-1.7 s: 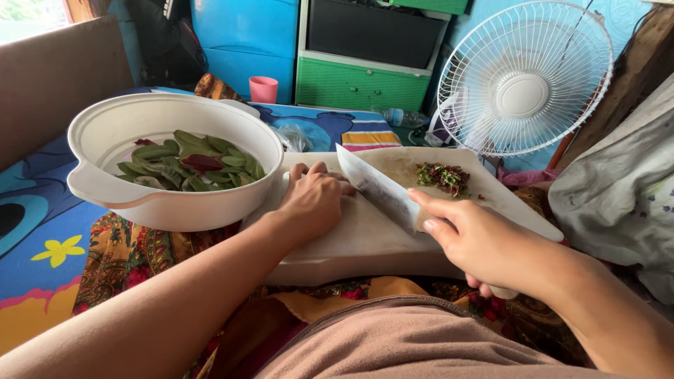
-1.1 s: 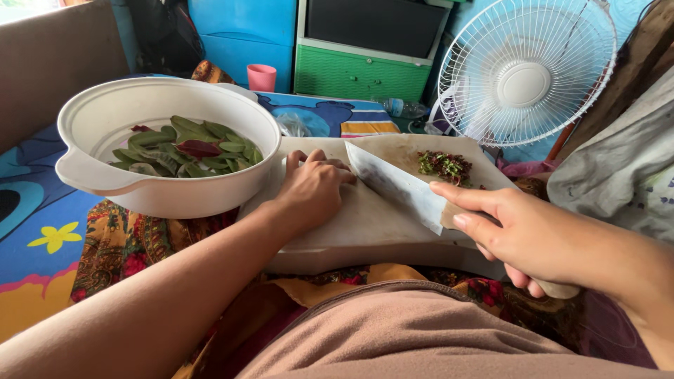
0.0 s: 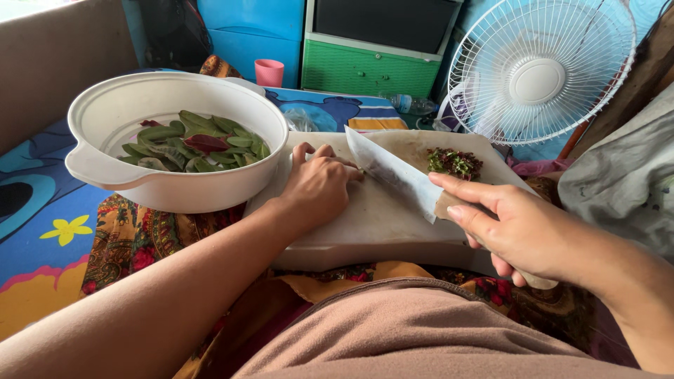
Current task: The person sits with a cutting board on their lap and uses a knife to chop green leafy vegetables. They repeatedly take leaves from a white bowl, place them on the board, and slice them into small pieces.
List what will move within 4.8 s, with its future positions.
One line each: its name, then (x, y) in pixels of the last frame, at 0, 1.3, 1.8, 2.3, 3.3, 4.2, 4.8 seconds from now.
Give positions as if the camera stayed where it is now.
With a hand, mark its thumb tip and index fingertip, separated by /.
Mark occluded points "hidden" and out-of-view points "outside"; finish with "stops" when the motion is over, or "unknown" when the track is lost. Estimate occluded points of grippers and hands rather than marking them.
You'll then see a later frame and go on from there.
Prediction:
kitchen knife with wooden handle: (428, 196) (419, 191) (469, 195) (454, 194) (405, 188) (419, 194) (408, 185)
right hand: (448, 213)/(434, 179) (434, 204)/(423, 170) (483, 208)/(477, 176) (472, 211)/(462, 177) (414, 200)/(399, 169) (435, 207)/(419, 171) (420, 198)/(409, 166)

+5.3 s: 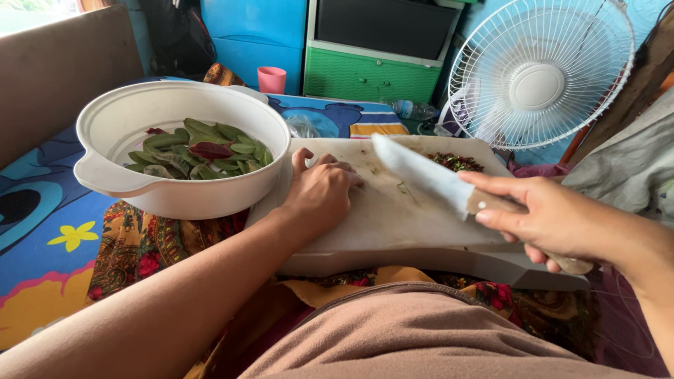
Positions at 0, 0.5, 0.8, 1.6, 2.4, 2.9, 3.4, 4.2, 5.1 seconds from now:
kitchen knife with wooden handle: (457, 193) (442, 191) (425, 197) (405, 205) (417, 198) (467, 195) (472, 201) (468, 187) (406, 194)
left hand: (336, 192)/(357, 187) (337, 189)/(356, 184) (334, 190)/(354, 186) (337, 188)/(355, 187) (337, 189)/(358, 187) (331, 184)/(341, 149) (330, 182)/(341, 140) (342, 180)/(354, 163) (204, 138)/(205, 133)
right hand: (475, 221)/(464, 178) (463, 210)/(453, 175) (444, 216)/(433, 178) (405, 211)/(384, 165) (431, 215)/(421, 179) (487, 212)/(478, 177) (489, 223)/(480, 184) (483, 213)/(487, 202) (437, 223)/(444, 201)

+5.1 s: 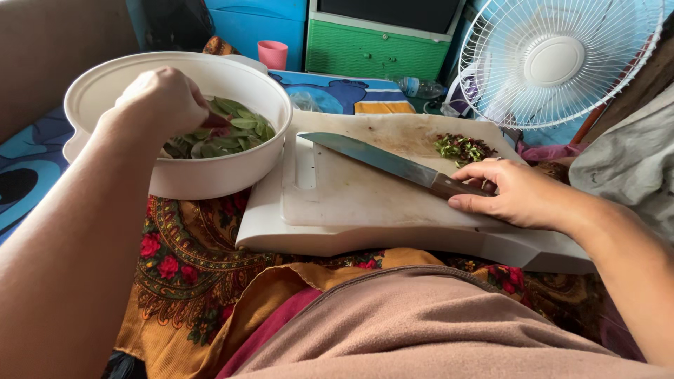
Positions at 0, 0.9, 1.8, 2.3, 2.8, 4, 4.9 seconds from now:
kitchen knife with wooden handle: (415, 174) (382, 157) (382, 157) (382, 157) (382, 157) (382, 157) (418, 176)
dark red leaf: (215, 123) (386, 129) (383, 165) (377, 187) (377, 188) (370, 190) (379, 187)
left hand: (202, 114)/(203, 108) (370, 118)/(371, 116) (372, 167)/(378, 155) (361, 187)/(367, 186) (363, 186)/(357, 166) (351, 191)/(348, 187) (348, 185)/(367, 190)
right hand: (447, 205)/(454, 182) (394, 143)/(386, 124) (389, 172)/(389, 161) (387, 192)/(385, 183) (388, 189)/(383, 185) (378, 189)/(381, 180) (434, 200)/(451, 181)

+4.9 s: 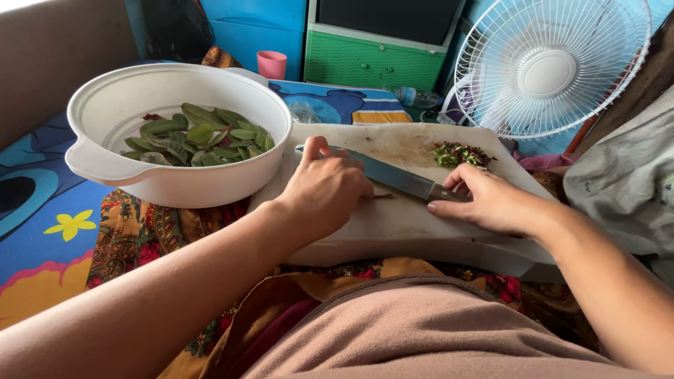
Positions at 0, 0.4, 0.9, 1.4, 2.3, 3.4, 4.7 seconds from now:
kitchen knife with wooden handle: (415, 185) (415, 184) (419, 176) (401, 150) (460, 206) (439, 194) (488, 191)
dark red leaf: (377, 196) (373, 189) (369, 182) (368, 177) (360, 175) (366, 171) (365, 168)
left hand: (346, 194)/(365, 199) (347, 171)/(349, 179) (351, 189)/(356, 188) (350, 180)/(358, 175) (336, 177)/(340, 180) (344, 180)/(370, 172) (347, 180)/(361, 176)
right hand: (431, 208)/(446, 189) (428, 204)/(445, 186) (426, 187)/(442, 180) (429, 156)/(423, 181) (489, 214)/(465, 187) (457, 210)/(435, 171) (507, 210)/(494, 171)

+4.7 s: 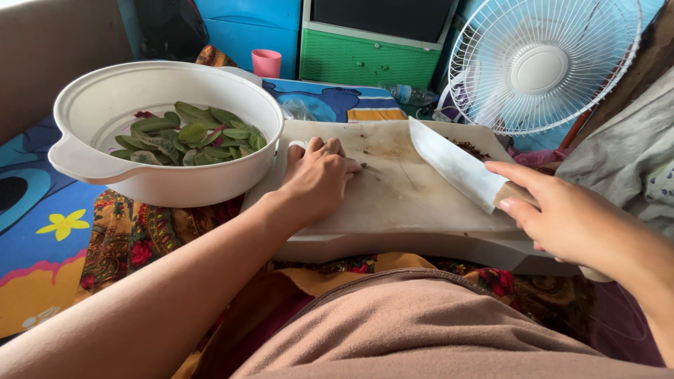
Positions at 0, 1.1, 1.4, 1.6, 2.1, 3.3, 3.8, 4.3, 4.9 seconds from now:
kitchen knife with wooden handle: (484, 187) (432, 184) (423, 181) (428, 190) (414, 182) (416, 193) (423, 203) (427, 185) (427, 196)
right hand: (503, 206)/(490, 168) (443, 198)/(429, 160) (438, 199)/(423, 163) (444, 206)/(428, 170) (428, 195)/(414, 163) (421, 206)/(409, 168) (430, 219)/(412, 170) (442, 203)/(431, 168) (431, 207)/(410, 162)

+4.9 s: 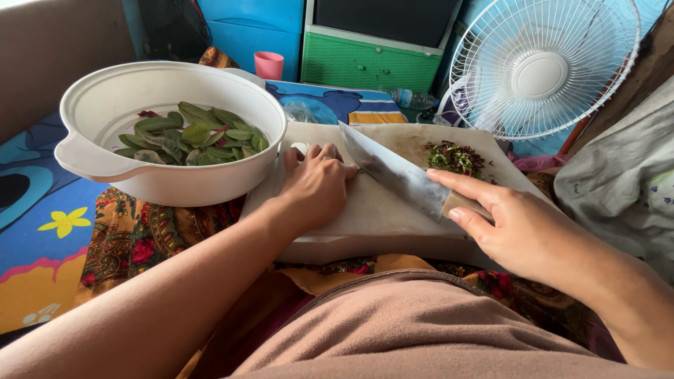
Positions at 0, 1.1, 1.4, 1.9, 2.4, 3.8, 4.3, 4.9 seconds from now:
kitchen knife with wooden handle: (431, 196) (484, 192) (454, 187) (430, 201) (428, 201) (434, 192) (418, 187) (427, 191)
right hand: (435, 207)/(414, 162) (499, 208)/(485, 171) (476, 212)/(461, 171) (440, 215)/(423, 176) (438, 217)/(424, 182) (447, 210)/(435, 177) (429, 206)/(415, 171) (432, 208)/(421, 171)

